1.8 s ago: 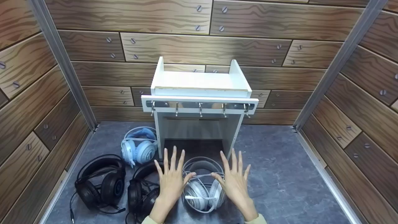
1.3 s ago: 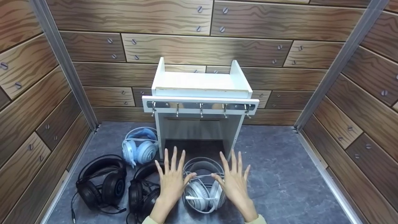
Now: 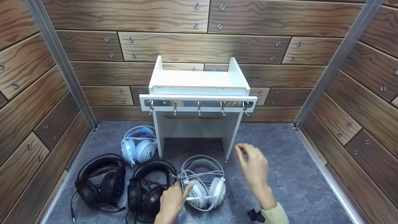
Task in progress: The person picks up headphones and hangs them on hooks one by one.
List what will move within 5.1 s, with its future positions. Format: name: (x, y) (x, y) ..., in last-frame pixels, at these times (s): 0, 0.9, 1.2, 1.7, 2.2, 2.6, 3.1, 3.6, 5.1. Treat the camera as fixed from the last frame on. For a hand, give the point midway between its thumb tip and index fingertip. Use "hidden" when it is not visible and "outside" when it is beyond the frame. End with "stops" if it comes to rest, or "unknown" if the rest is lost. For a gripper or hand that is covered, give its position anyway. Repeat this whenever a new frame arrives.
left hand: (193, 186) (195, 179) (195, 179) (199, 183) (197, 185) (197, 186) (199, 187) (201, 189) (197, 193)
right hand: (241, 149) (247, 109) (240, 97) (231, 93) stops

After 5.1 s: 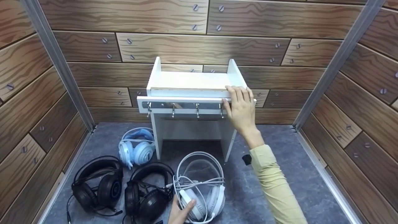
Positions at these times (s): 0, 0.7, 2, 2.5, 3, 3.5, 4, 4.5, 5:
white headphones: (200, 188) (194, 185) (183, 180) (175, 177) (168, 175) (161, 173) (156, 173) (150, 172) (147, 170)
left hand: (195, 196) (189, 194) (177, 191) (170, 188) (165, 187) (159, 186) (154, 185) (149, 185) (144, 184)

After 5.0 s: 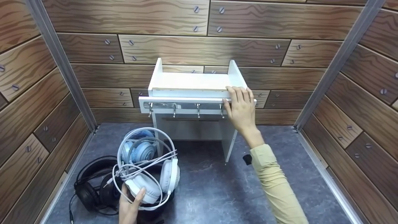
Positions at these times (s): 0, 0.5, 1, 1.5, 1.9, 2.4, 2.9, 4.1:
white headphones: (148, 170) (147, 168) (147, 166) (145, 162) (146, 158) (149, 155) (147, 153) (147, 145)
left hand: (146, 183) (145, 182) (143, 180) (142, 177) (143, 172) (145, 169) (145, 167) (146, 157)

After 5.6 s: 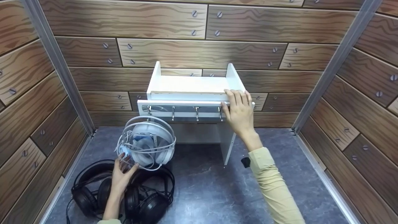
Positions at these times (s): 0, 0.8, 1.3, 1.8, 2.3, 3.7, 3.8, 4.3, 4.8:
black headphones: (149, 197) (149, 197) (149, 197) (149, 197) (149, 197) (163, 199) (165, 199) (169, 200) (175, 201)
left hand: (139, 160) (136, 171) (140, 182) (139, 189) (142, 196) (155, 198) (157, 198) (159, 198) (165, 199)

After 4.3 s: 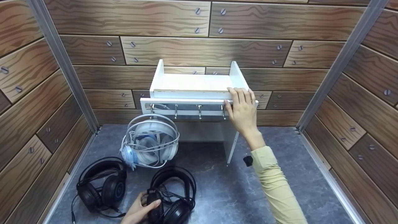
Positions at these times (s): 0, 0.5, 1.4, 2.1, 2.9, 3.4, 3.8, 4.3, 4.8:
black headphones: (171, 198) (178, 198) (179, 197) (174, 190) (172, 181) (172, 172) (172, 164) (172, 156) (174, 154)
left hand: (161, 195) (168, 196) (168, 196) (164, 194) (161, 188) (161, 180) (161, 174) (162, 165) (164, 162)

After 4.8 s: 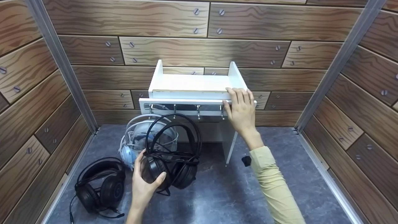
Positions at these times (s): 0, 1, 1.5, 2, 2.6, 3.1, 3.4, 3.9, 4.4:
black headphones: (172, 154) (172, 150) (174, 147) stops
left hand: (163, 162) (165, 163) (167, 161) (169, 161) (166, 162) (150, 164) (132, 166) (100, 171) (87, 185)

